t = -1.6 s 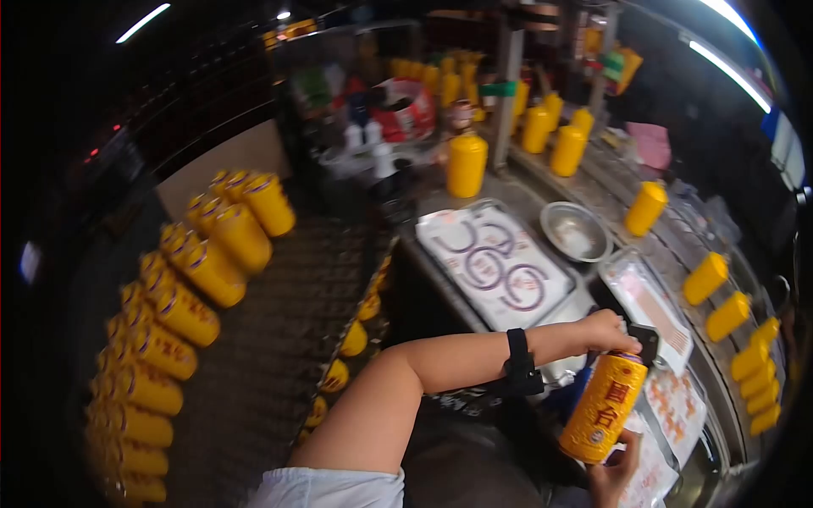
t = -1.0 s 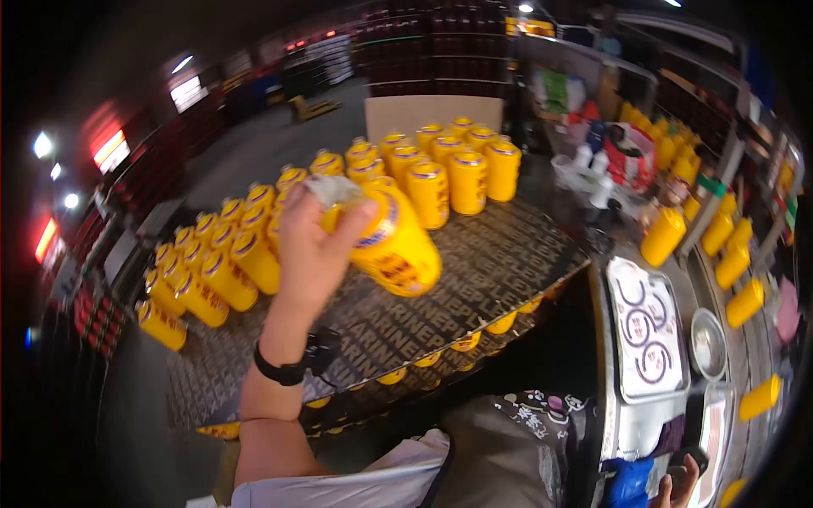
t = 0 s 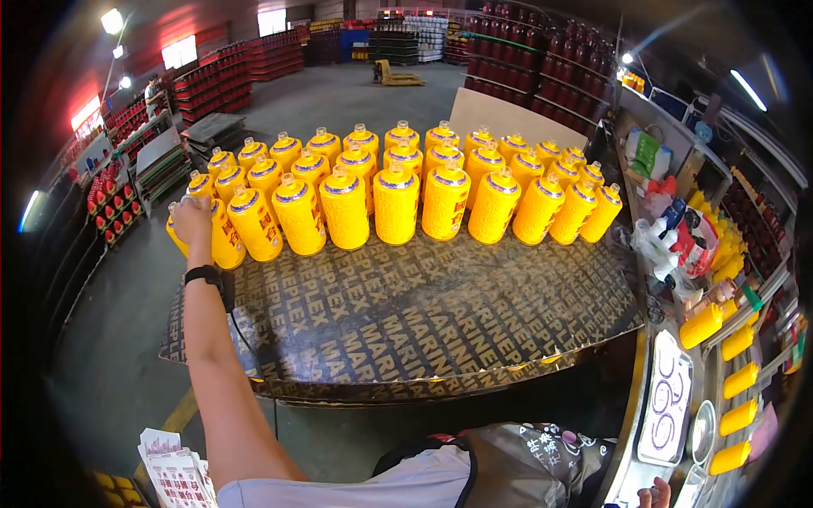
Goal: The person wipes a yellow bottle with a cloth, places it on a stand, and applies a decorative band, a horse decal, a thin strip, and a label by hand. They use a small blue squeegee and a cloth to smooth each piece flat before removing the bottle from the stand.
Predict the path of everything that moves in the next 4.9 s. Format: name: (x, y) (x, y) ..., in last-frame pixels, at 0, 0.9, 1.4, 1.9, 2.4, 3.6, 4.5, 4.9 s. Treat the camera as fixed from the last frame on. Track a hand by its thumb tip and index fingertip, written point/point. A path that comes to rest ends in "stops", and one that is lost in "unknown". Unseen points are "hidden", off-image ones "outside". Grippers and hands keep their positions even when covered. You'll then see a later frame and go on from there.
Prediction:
yellow bottle: (701, 325) (701, 325) (703, 332) (713, 423) (672, 487) stops
yellow bottle: hidden hidden hidden hidden hidden (729, 463) (730, 348) (710, 336)
left hand: (206, 199)/(192, 205) (726, 352)/(729, 333) (723, 317)/(720, 309) (741, 391)/(741, 396) (691, 490)/(695, 485) unknown
right hand: (645, 493)/(659, 480) outside outside outside (657, 504)/(677, 504) unknown

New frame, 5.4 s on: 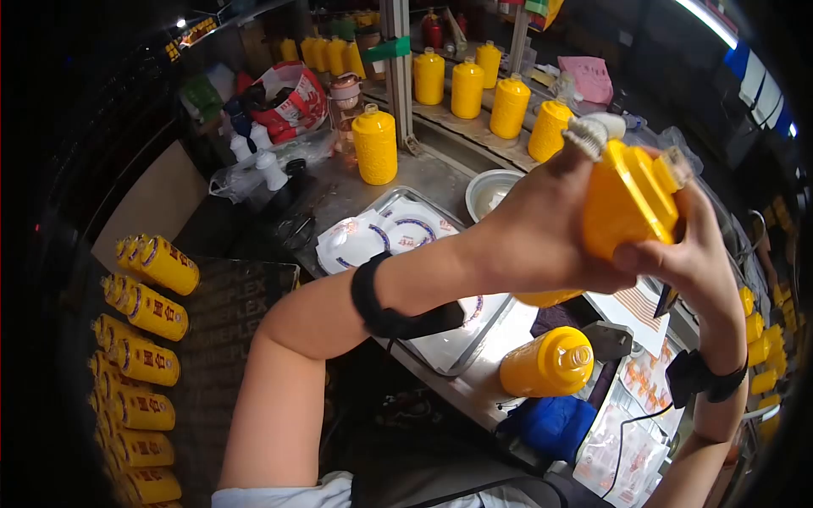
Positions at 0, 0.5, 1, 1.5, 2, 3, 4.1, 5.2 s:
yellow bottle: (546, 364) (546, 364) (546, 364) (546, 364) (546, 364) (546, 364) (546, 364) (562, 345)
yellow bottle: (620, 210) (341, 159) (332, 172) stops
blue patterned decorative band: (372, 241) (372, 241) (372, 241) (372, 241) (365, 251) (542, 398) (570, 381) (565, 362)
small blue squeegee: (666, 298) hidden hidden hidden (637, 437) hidden hidden hidden
left hand: (615, 281)/(607, 139) (361, 152)/(319, 128) (344, 174)/(308, 155) (375, 227)/(370, 199) (367, 204)/(371, 193) (537, 381)/(565, 317) (551, 361)/(553, 332) (554, 354)/(551, 303)
right hand: (615, 248)/(627, 161) (692, 361)/(702, 326) (670, 381)/(675, 355) (650, 396)/(657, 370) (642, 395)/(647, 373) (526, 412)/(527, 387) (588, 387)/(608, 356) (581, 363)/(604, 320)

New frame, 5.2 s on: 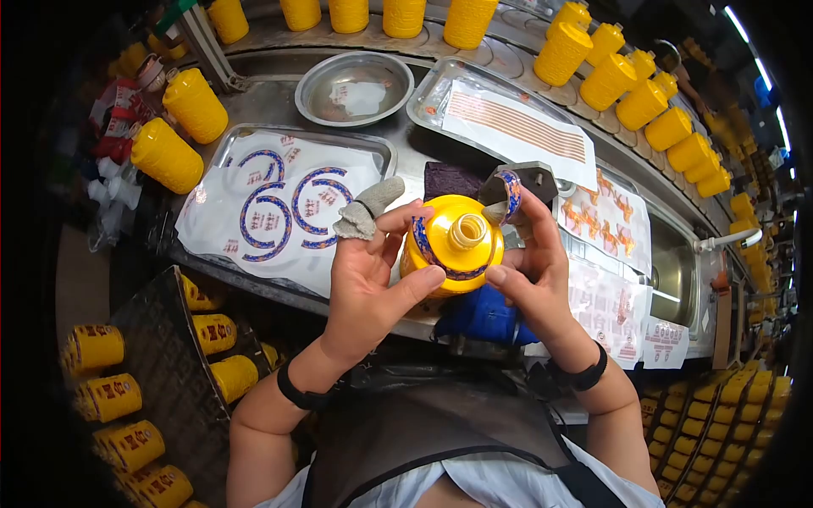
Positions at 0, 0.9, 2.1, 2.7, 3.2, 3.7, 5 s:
yellow bottle: (451, 248) (437, 244) (439, 243) (436, 241) (428, 241) (433, 240) (455, 253)
left hand: (435, 270)/(404, 194) (441, 270)/(419, 197) (419, 225)/(415, 189) (418, 235)/(403, 186) (419, 282)/(396, 211) (413, 241)/(409, 203) (393, 267)/(392, 222)
right hand: (489, 270)/(511, 190) (483, 268)/(510, 185) (467, 275)/(511, 185) (458, 277)/(502, 182) (457, 276)/(503, 180) (458, 278)/(502, 184) (474, 306)/(524, 203)

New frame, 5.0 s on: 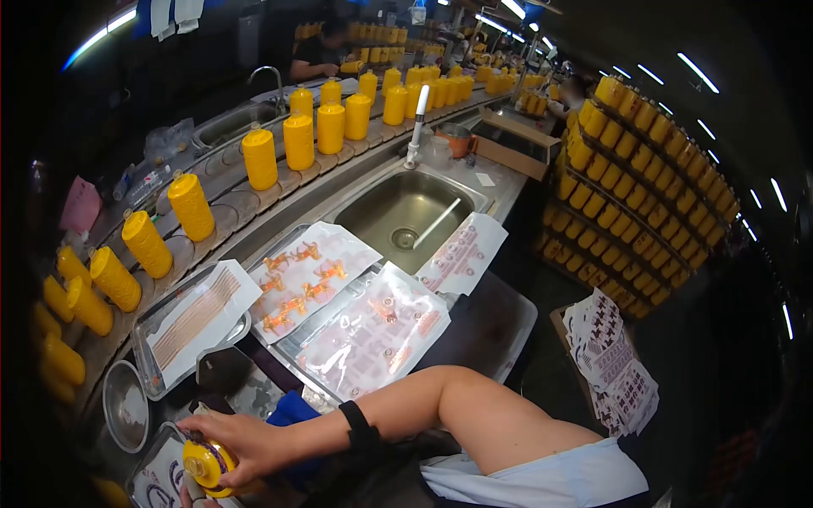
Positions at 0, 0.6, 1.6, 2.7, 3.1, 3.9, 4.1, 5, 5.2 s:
yellow bottle: (207, 465) (218, 468) (216, 458) (211, 484) (209, 485) stops
blue patterned decorative band: (213, 465) (197, 444) (196, 452) (229, 492) (225, 490) (218, 486) stops
left hand: (203, 496)/(186, 477) (245, 482)/(200, 482) outside/(214, 476) (237, 501)/(189, 470) outside/(191, 455) (223, 502)/(183, 465) (222, 501)/(183, 465) (221, 496)/(182, 463) (216, 502)/(180, 464)
right hand: (233, 481)/(183, 420) (214, 453)/(182, 420) (226, 459)/(180, 424) (232, 479)/(187, 428) (228, 470)/(188, 434) (226, 481)/(199, 462) (227, 480)/(200, 462) (218, 471)/(208, 460) (222, 479)/(204, 460)

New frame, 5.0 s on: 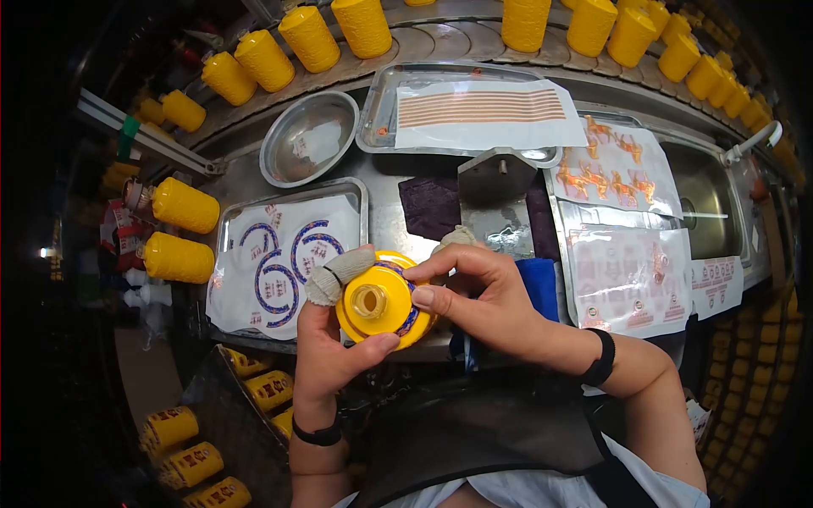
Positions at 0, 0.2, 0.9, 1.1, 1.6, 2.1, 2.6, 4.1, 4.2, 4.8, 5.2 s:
yellow bottle: (384, 302) (384, 306) (384, 305) (382, 305) (380, 305) (378, 305) (364, 318) (391, 292) (386, 294) (374, 310) (378, 314)
blue patterned decorative band: (412, 314) (412, 318) (412, 317) (411, 316) (411, 322) (401, 329) (376, 342) (395, 311) (391, 313) (393, 327) (378, 320)
right hand: (419, 305)/(413, 278) (419, 320)/(413, 278) (417, 294)/(412, 278) (417, 298)/(412, 278) (418, 306)/(412, 283) (452, 358)/(411, 349) (426, 313)/(385, 287) (460, 338)/(431, 298) (454, 328)/(430, 280) (348, 339)/(337, 333) (460, 361)/(394, 354)

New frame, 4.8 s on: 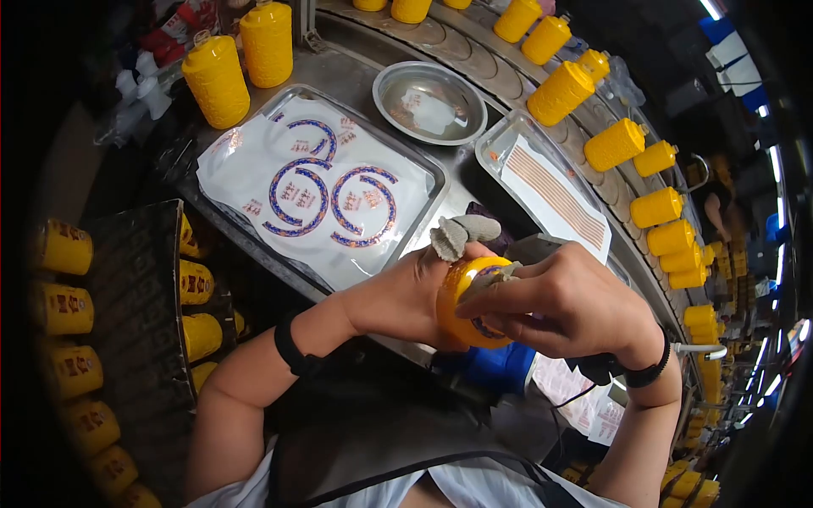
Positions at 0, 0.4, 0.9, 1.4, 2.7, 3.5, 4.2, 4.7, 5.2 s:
yellow bottle: (473, 302) (482, 308) (490, 311) (480, 298) (544, 325) (542, 316) (553, 311) stops
blue patterned decorative band: (483, 325) (477, 313) (488, 331) (470, 314) (566, 278) (559, 273) (572, 264) stops
horse decal: hidden hidden hidden hidden (640, 302) (605, 262) (590, 300) (576, 308) (580, 301)
small blue squeegee: hidden hidden hidden hidden (612, 377) (609, 294) (582, 364) (575, 366) (570, 358)
left hand: (468, 344)/(497, 261) (473, 348)/(501, 270) (476, 354)/(495, 310) (484, 348)/(485, 295) (548, 328)/(536, 267) (548, 324)/(531, 268) (561, 285)/(543, 248) (555, 291)/(535, 248) (557, 298)/(537, 249)
right hand: (502, 324)/(481, 312) (509, 375)/(495, 350) (488, 354)/(527, 315) (491, 384)/(494, 370) (611, 336)/(615, 327) (604, 269)/(609, 269) (579, 314)/(582, 302) (572, 325)/(576, 309) (567, 312)/(573, 305)

